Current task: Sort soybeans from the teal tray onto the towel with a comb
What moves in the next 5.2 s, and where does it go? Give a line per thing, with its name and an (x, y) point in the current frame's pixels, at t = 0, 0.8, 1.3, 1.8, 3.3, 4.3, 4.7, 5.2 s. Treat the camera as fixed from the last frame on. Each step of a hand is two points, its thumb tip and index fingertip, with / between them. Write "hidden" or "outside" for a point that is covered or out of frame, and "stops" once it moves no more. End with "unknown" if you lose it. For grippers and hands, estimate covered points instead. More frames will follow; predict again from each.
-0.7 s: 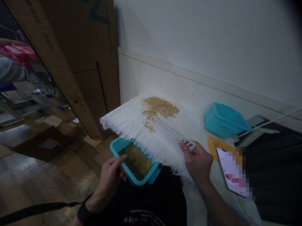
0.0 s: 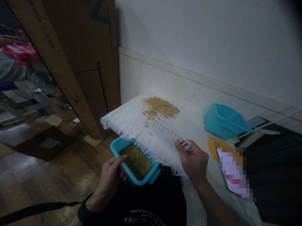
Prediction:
white plastic comb: (168, 139) (164, 139) (163, 140) (161, 140) (172, 131) (170, 133) (168, 137) (165, 141)
right hand: (177, 143)/(178, 143) (172, 144)/(173, 145) (171, 145)/(171, 145) (168, 147)/(168, 148) (181, 135)/(183, 136) (179, 139)/(180, 139) (175, 141)/(176, 141) (173, 146)/(173, 146)

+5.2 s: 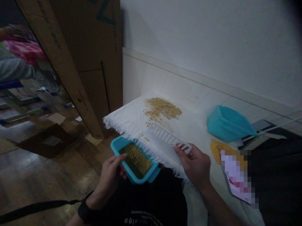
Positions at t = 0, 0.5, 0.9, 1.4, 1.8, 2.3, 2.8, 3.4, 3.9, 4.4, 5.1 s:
teal plastic tray with beans: (135, 159) (135, 160) (135, 160) (134, 160) (134, 159) (134, 159) (133, 158) (131, 156) stops
white plastic comb: (168, 143) (176, 134) (171, 132) (169, 132) (173, 135) (170, 136) (168, 136) (164, 133) (159, 133) (155, 132) (165, 129)
left hand: (127, 154)/(123, 168) (127, 154)/(124, 168) (126, 154)/(123, 168) (126, 153)/(123, 167) (126, 154)/(122, 167) (126, 153)/(123, 167) (124, 153)/(121, 166) (123, 151)/(120, 165) (121, 152)/(119, 164) stops
right hand: (176, 148)/(176, 147) (183, 139)/(185, 140) (179, 138)/(180, 138) (176, 138)/(177, 139) (180, 141)/(182, 141) (178, 142)/(179, 142) (176, 142)/(177, 142) (171, 138)/(172, 138) (167, 139)/(168, 140) (163, 139)/(163, 142) (172, 134)/(173, 136)

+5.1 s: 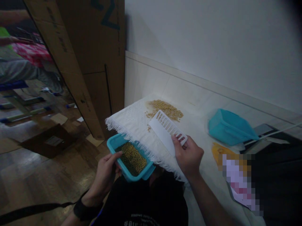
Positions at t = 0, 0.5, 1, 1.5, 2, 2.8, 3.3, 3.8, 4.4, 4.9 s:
teal plastic tray with beans: (131, 158) (130, 157) (129, 157) (129, 156) (128, 155) (125, 154) (125, 153) (125, 154) (124, 153) (123, 150)
white plastic comb: (167, 132) (165, 133) (164, 135) (163, 135) (156, 132) (167, 129) (166, 130) (161, 130) (154, 128) (143, 135)
left hand: (123, 151)/(120, 164) (122, 152)/(118, 164) (122, 151)/(118, 164) (122, 151)/(119, 164) (121, 150)/(117, 161) (117, 148)/(113, 160) (117, 148)/(113, 160) (117, 148)/(113, 161) (116, 147)/(113, 159) (114, 145)/(111, 155)
right hand: (174, 137)/(175, 138) (172, 138)/(173, 140) (172, 141)/(173, 143) (170, 140)/(171, 143) (163, 138)/(164, 139) (173, 132)/(175, 135) (171, 133)/(173, 136) (167, 132)/(169, 135) (160, 131)/(161, 134) (151, 138)/(151, 138)

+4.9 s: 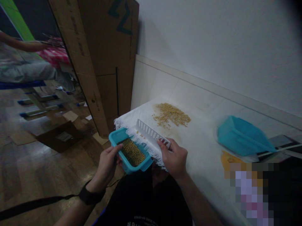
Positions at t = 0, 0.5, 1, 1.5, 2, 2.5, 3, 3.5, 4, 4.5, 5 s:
white plastic comb: (152, 138) (178, 135) (183, 143) (189, 146) (185, 139) (184, 138) (185, 136) (195, 142) (204, 141) (197, 136) (203, 135)
left hand: (123, 145)/(119, 155) (125, 148)/(121, 157) (127, 150)/(124, 157) (127, 149)/(125, 155) (127, 149)/(123, 157) (125, 149)/(122, 157) (126, 150)/(123, 155) (126, 150)/(123, 155) (126, 149)/(123, 155) (127, 150)/(124, 154) (126, 150)/(125, 153)
right hand: (160, 142)/(160, 141) (187, 139)/(187, 140) (193, 145)/(191, 148) (197, 149)/(196, 155) (192, 140)/(191, 144) (188, 139)/(187, 143) (191, 138)/(191, 141) (200, 144)/(201, 147) (210, 143)/(212, 148) (206, 138)/(209, 139) (212, 138)/(216, 141)

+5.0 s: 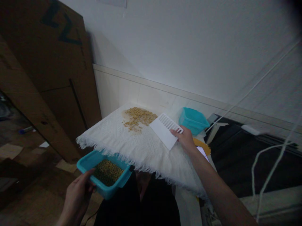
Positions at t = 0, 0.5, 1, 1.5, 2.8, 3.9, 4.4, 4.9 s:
teal plastic tray with beans: (104, 173) (104, 173) (104, 173) (105, 174) (108, 175) (110, 176) (109, 175) (101, 172)
white plastic comb: (166, 130) (169, 132) (163, 136) (154, 126) (139, 128) (135, 132) (133, 135) (127, 136)
left hand: (95, 170)/(95, 173) (95, 170)/(94, 174) (95, 170)/(95, 174) (96, 169)/(93, 181) (98, 170)/(95, 181) (99, 170)/(95, 183) (98, 170)/(94, 183) (90, 169)/(86, 181)
right hand: (172, 130)/(175, 132) (175, 131)/(178, 133) (170, 136)/(174, 138) (160, 127)/(164, 130) (145, 130)/(148, 132) (142, 133)/(145, 136) (141, 135)/(144, 138) (134, 138)/(137, 142)

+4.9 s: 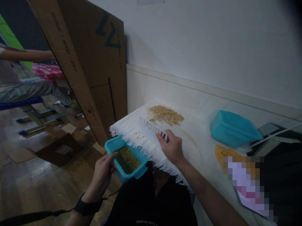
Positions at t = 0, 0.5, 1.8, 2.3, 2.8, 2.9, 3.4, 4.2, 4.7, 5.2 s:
teal plastic tray with beans: (126, 158) (125, 158) (141, 168) (141, 168) (141, 168) (140, 167) (139, 167) (139, 166) (138, 166) (136, 165)
white plastic comb: (152, 131) (145, 134) (176, 142) (171, 148) (166, 156) (172, 143) (173, 142) (173, 143) (172, 143) (169, 142)
left hand: (118, 153)/(115, 162) (116, 151)/(111, 161) (132, 160)/(128, 171) (131, 159)/(128, 171) (132, 160)/(127, 173) (131, 159)/(127, 172) (131, 159)/(127, 172) (130, 159)/(126, 171) (129, 158)/(125, 170) (128, 157)/(124, 169)
right hand: (159, 134)/(162, 138) (152, 137)/(154, 141) (184, 146)/(187, 148) (180, 152)/(180, 152) (177, 157)/(176, 157) (180, 149)/(181, 151) (181, 146)/(183, 149) (181, 146)/(184, 150) (180, 146)/(183, 150) (176, 145)/(179, 148)

